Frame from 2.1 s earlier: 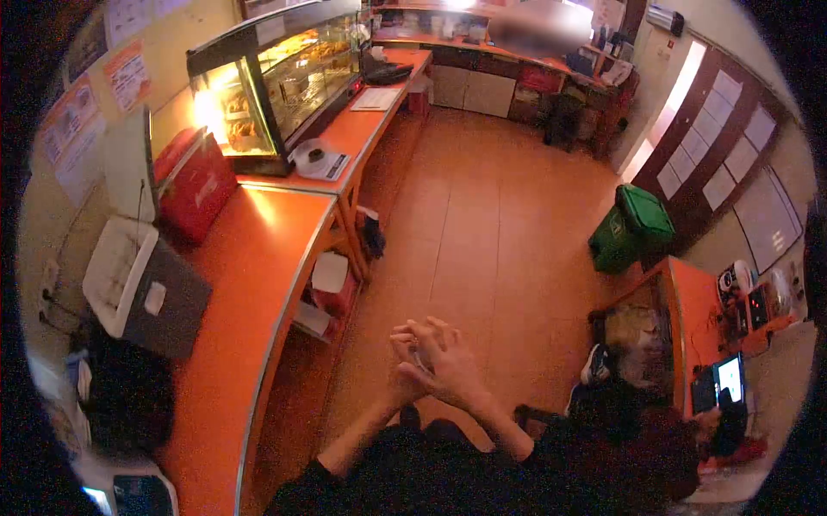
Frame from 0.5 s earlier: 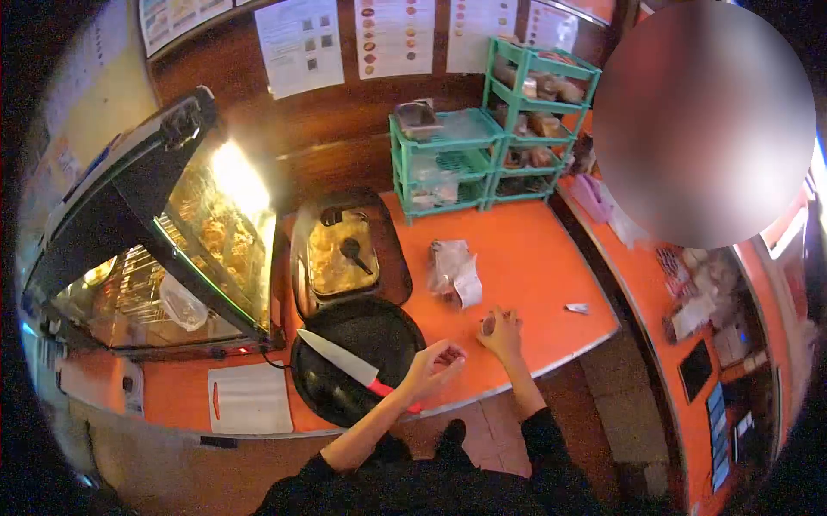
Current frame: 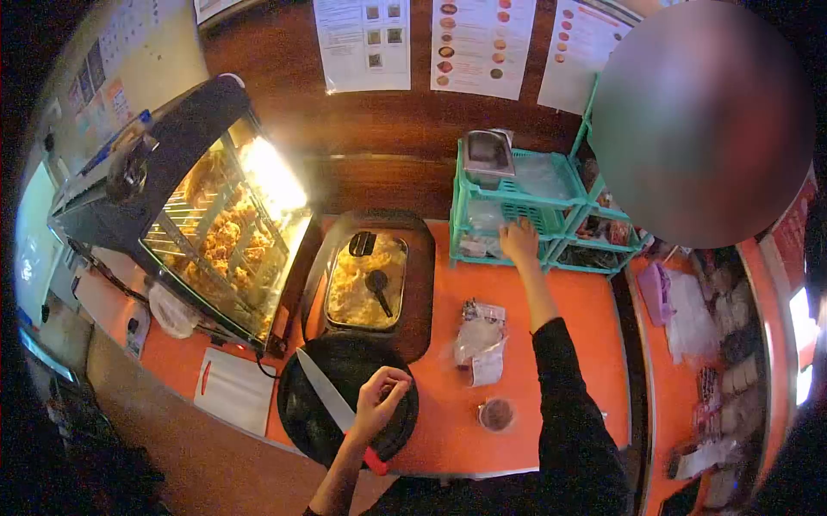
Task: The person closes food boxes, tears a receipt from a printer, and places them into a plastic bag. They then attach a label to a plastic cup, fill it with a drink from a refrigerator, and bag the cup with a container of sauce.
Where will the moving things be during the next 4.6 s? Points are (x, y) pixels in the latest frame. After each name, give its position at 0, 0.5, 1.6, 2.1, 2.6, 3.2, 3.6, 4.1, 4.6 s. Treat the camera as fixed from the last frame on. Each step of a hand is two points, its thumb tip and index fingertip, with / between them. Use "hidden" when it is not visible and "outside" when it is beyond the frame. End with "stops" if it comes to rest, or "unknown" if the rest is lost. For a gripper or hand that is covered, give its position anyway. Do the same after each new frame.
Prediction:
pack of clear plastic bags: (483, 214) (478, 215) (555, 326) (558, 324) (551, 328) stops
single small clear plastic bag: hidden hidden hidden hidden hidden (678, 309) (598, 420) (539, 511) (547, 505)
left hand: (405, 384)/(407, 381) (463, 316)/(464, 315) (531, 280)/(526, 275) (569, 336)/(569, 315) (564, 326)/(563, 322) (573, 332)/(575, 320) (601, 389)/(605, 390) (542, 487)/(550, 485) (405, 501)/(402, 499)
right hand: (500, 228)/(509, 224) (476, 190)/(486, 197) (562, 334)/(564, 325) (578, 339)/(578, 337) (574, 343)/(575, 333) (696, 306)/(689, 307) (634, 405)/(632, 398) (565, 504)/(565, 503) (567, 488)/(568, 489)

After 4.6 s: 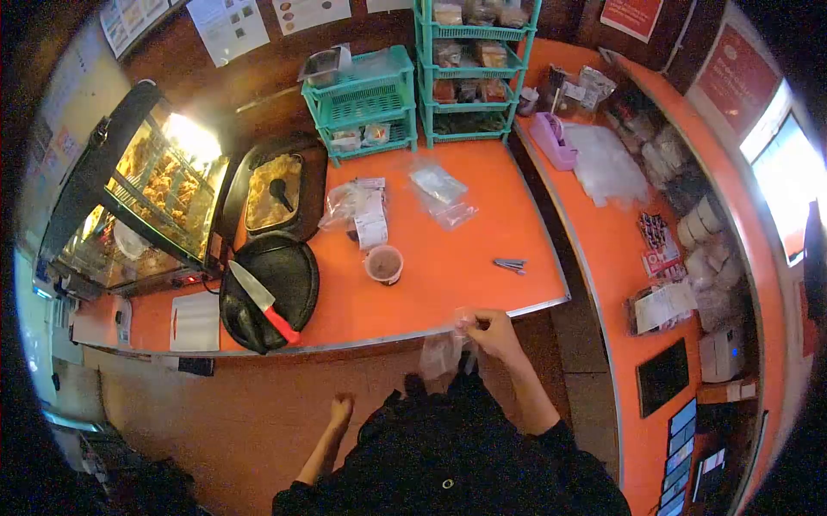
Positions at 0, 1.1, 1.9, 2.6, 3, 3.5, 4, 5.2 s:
small lidded sauce cup: (384, 264) (384, 264) (384, 264) (384, 264) (384, 264) (384, 264) (384, 264) (424, 262)
single small clear plastic bag: (446, 348) (500, 306) (522, 304) (499, 280) (480, 275) (457, 296) (433, 299) (423, 281)
left hand: (351, 393)/(351, 394) (490, 312)/(485, 304) (512, 301)/(513, 289) (466, 301)/(455, 300) (450, 290)/(436, 283) (449, 301)/(426, 276) (434, 306)/(438, 288) (438, 273)/(419, 259)
right hand: (462, 325)/(466, 328) (513, 310)/(521, 303) (522, 296)/(522, 281) (527, 252)/(534, 243) (517, 249)/(523, 236) (470, 270)/(478, 259) (438, 299)/(437, 270) (432, 281)/(409, 248)

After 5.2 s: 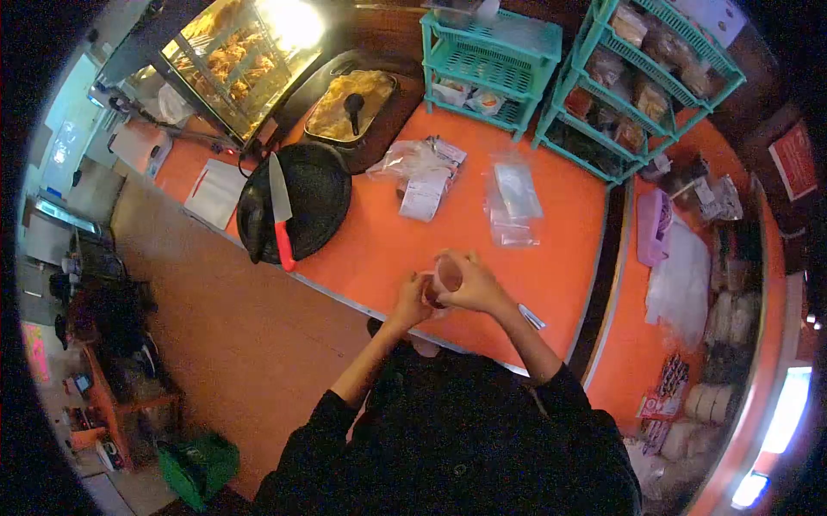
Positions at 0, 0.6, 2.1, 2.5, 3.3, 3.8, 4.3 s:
small lidded sauce cup: (447, 275) (437, 293) (437, 302) (439, 304) (435, 301) (424, 293) (432, 288)
left hand: (451, 297)/(444, 268) (428, 311)/(429, 276) (434, 289)/(443, 264) (433, 286)/(442, 263) (430, 294)/(427, 285) (425, 291)/(426, 284) (392, 276)/(394, 283)
right hand: (441, 302)/(439, 254) (457, 300)/(466, 292) (445, 285)/(442, 288) (441, 293)/(437, 288) (443, 287)/(437, 289) (434, 283)/(425, 279) (472, 282)/(477, 284)

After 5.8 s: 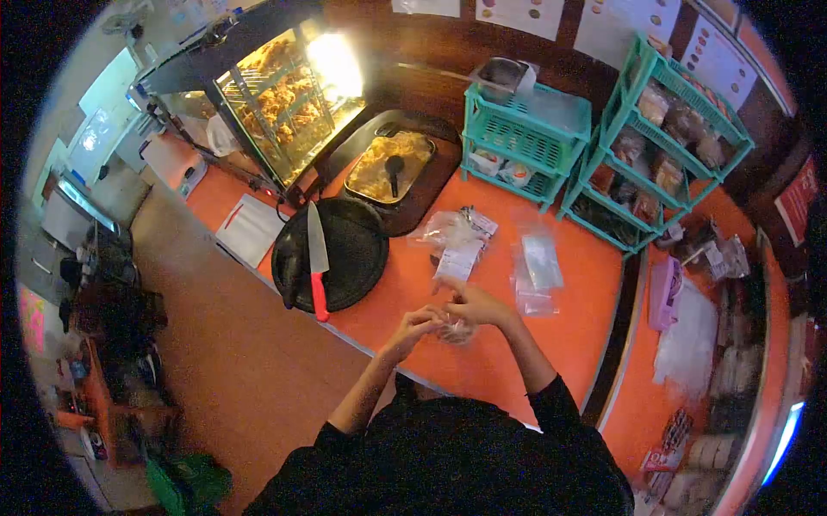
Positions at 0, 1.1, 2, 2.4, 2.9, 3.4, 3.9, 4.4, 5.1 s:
small lidded sauce cup: (455, 329) (445, 308) (459, 321) (457, 317) (450, 320) (447, 317) (434, 307) stops
single small clear plastic bag: (455, 328) (445, 307) hidden hidden hidden hidden hidden hidden hidden
plastic order bag with receipt: (456, 241) (460, 367) (474, 353) (473, 352) (460, 357) (450, 354) stops
left hand: (438, 324)/(445, 323) (447, 317)/(452, 300) (429, 305)/(435, 308) (436, 302)/(437, 316) (434, 301)/(457, 303) (437, 313)/(438, 301) (435, 291)/(433, 283) (442, 294)/(442, 284) (435, 297)/(436, 289)
right hand: (449, 304)/(444, 297) (451, 319)/(459, 307) (674, 227)/(682, 220) (696, 223)/(703, 222) (484, 305)/(486, 304) (460, 290)/(460, 285) (447, 288)/(447, 284) (458, 279)/(456, 275) (453, 279)/(450, 277)

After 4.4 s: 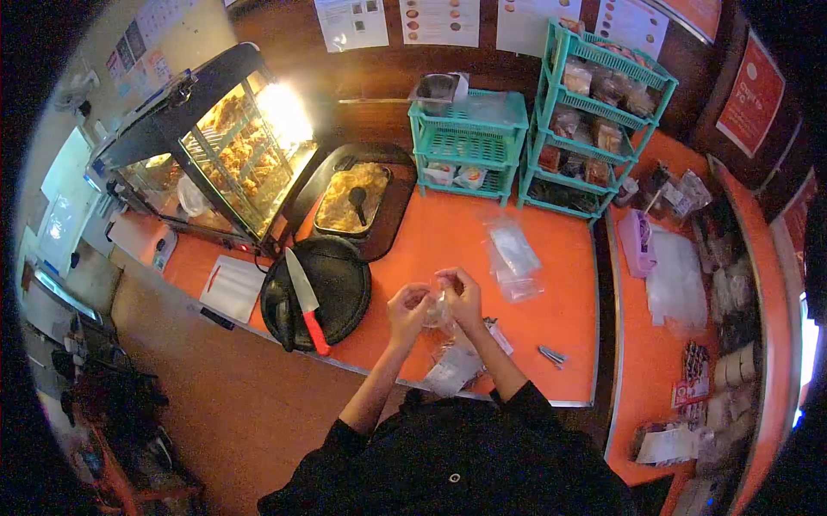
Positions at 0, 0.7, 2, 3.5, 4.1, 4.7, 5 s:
small lidded sauce cup: (437, 312) (432, 311) (432, 316) (489, 310) (667, 367) stops
plastic order bag with receipt: (460, 351) (455, 350) (454, 352) (492, 349) (653, 394) (660, 392) (660, 392)
left hand: (432, 295)/(430, 287) (426, 300)/(425, 293) (425, 301)/(424, 291) (493, 330)/(494, 301) (658, 385)/(676, 359) (617, 379)/(622, 365) (603, 395)/(601, 387)
right hand: (443, 279)/(440, 276) (438, 281)/(435, 280) (430, 295)/(429, 292) (525, 323)/(525, 314) (678, 376)/(691, 367) outside unknown

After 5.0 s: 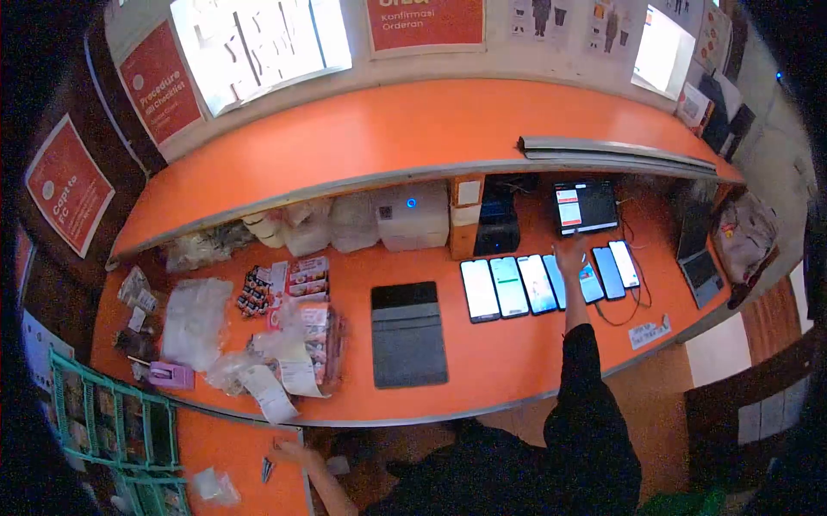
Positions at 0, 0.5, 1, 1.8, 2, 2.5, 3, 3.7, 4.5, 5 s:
small white packet with red logo: (172, 507) (172, 507) (172, 507) (172, 507) (172, 507) (172, 507) (176, 506) outside hidden hidden
left hand: (278, 433)/(275, 432) (314, 417)/(307, 423) (315, 416)/(305, 423) (321, 415)/(315, 421) (322, 434)/(322, 429) outside outside outside outside outside/(168, 514)
right hand: (553, 244)/(579, 234) (569, 219)/(591, 211) (523, 287)/(517, 278) (558, 219)/(569, 216) (461, 265)/(470, 256) outside/(208, 514) (175, 505)/(171, 496) (170, 501)/(166, 496) (177, 504)/(173, 499) (175, 497)/(170, 491)

